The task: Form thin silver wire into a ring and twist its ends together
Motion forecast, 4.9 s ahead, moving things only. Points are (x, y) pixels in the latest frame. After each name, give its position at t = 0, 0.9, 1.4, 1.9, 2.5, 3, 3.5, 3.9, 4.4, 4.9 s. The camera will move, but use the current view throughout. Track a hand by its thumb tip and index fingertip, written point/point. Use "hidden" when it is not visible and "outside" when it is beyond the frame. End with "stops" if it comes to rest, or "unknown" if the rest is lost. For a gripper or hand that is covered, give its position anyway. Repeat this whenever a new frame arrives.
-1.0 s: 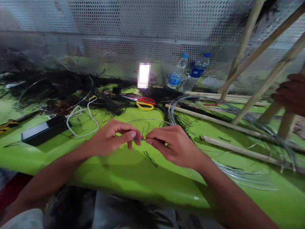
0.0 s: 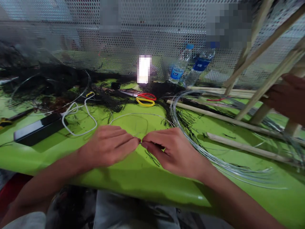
left hand: (137, 142)/(135, 146) (140, 136)/(143, 135) (140, 139)/(138, 143) (139, 142)/(133, 143) (137, 137)/(133, 138) (137, 135)/(133, 138) (142, 137)/(143, 136) (139, 137)/(145, 137) (137, 148)/(133, 153) (137, 141)/(134, 144)
right hand: (144, 143)/(149, 152) (148, 136)/(146, 143) (144, 141)/(146, 145) (144, 143)/(148, 152) (145, 139)/(145, 144) (144, 137)/(145, 143) (147, 135)/(145, 141) (147, 135)/(149, 144) (144, 146)/(143, 152) (144, 141)/(147, 150)

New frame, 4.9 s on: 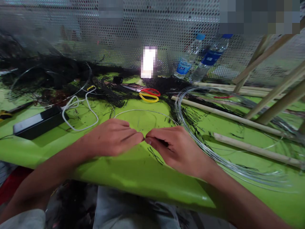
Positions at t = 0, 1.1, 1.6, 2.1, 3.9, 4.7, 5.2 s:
thin silver wire ring: (144, 125) (142, 125) (147, 125) (140, 118) stops
left hand: (140, 138)/(138, 141) (139, 138)/(144, 137) (147, 143)/(139, 148) (145, 131)/(140, 132) unknown
right hand: (148, 139)/(152, 149) (152, 134)/(154, 143) (151, 141)/(151, 147) (148, 131)/(150, 137) (144, 136)/(144, 138) stops

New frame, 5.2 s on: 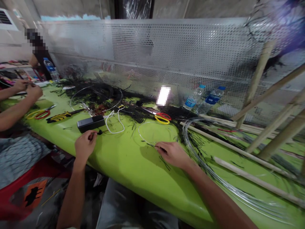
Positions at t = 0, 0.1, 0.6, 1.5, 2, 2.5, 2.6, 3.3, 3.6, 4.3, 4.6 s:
thin silver wire ring: (157, 134) (158, 134) (157, 134) (155, 134) (162, 132) (159, 132) (158, 132) (164, 136) stops
left hand: (96, 134)/(96, 133) (96, 134)/(96, 133) (95, 134)/(95, 135) (129, 140)/(128, 133) (161, 140)/(159, 139) (159, 138)/(156, 138) (162, 139)/(158, 139) (163, 141)/(165, 141) (164, 146)/(160, 151) (161, 146)/(157, 145) (159, 143)/(160, 142)
right hand: (157, 147)/(156, 150) (157, 147)/(156, 150) (157, 148)/(155, 149) (165, 143)/(162, 146) (166, 141)/(165, 145) (165, 140)/(164, 144) (166, 140)/(164, 143) (170, 142)/(170, 147) (166, 149)/(165, 154) (167, 146)/(165, 151) (169, 145)/(168, 151)

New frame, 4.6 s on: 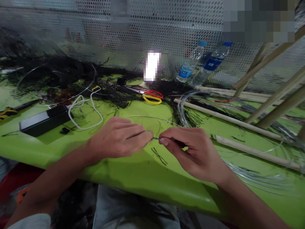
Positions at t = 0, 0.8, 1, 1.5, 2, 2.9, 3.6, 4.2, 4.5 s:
left hand: (147, 136)/(148, 135) (154, 133)/(154, 131) (154, 134)/(155, 133) (150, 138)/(150, 138) (150, 143)/(147, 142) (150, 136)/(154, 138) (150, 132)/(154, 132) (150, 146)/(146, 152) (148, 143)/(144, 143)
right hand: (162, 138)/(162, 147) (161, 135)/(158, 140) (163, 133)/(161, 140) (161, 139)/(159, 146) (160, 144)/(160, 152) (159, 138)/(155, 143) (162, 134)/(160, 139) (160, 147)/(156, 152) (160, 144)/(158, 150)

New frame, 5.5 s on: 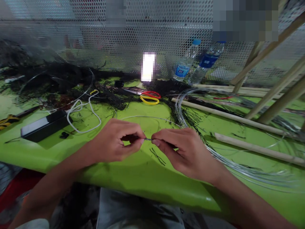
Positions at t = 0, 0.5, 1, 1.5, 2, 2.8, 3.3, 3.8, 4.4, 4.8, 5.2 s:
left hand: (141, 139)/(142, 143) (141, 136)/(141, 141) (141, 138)/(137, 144) (147, 137)/(149, 137) (149, 139)/(148, 137) (144, 139)/(149, 142) (146, 148)/(143, 147) (145, 139)/(139, 140) (141, 140)/(141, 142) (145, 139)/(144, 141) (142, 140)/(141, 141)
right hand: (156, 140)/(155, 149) (155, 138)/(153, 146) (156, 140)/(155, 149) (156, 137)/(153, 142) (159, 136)/(157, 142) (159, 137)/(158, 146) (156, 143)/(156, 151) (157, 140)/(155, 147) (156, 141)/(157, 149) stops

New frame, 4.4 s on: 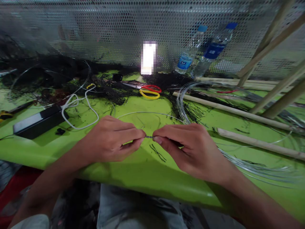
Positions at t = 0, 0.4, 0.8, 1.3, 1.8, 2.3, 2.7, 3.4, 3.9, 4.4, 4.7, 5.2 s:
left hand: (140, 136)/(140, 139) (144, 135)/(143, 138) (141, 137)/(140, 137) (139, 138)/(146, 128) (139, 142)/(148, 134) (144, 135)/(151, 121) (139, 134)/(152, 121) (143, 150)/(139, 152) (139, 143)/(142, 141) (136, 139)/(147, 142) (142, 133)/(140, 131) (144, 134)/(142, 135)
right hand: (156, 137)/(157, 146) (157, 136)/(156, 145) (156, 138)/(157, 146) (152, 139)/(150, 145) (152, 145)/(149, 150) (155, 136)/(155, 144) (157, 138)/(155, 145) (155, 145)/(153, 153) (154, 137)/(155, 147) (156, 139)/(157, 147) (157, 135)/(154, 143) (154, 136)/(151, 142)

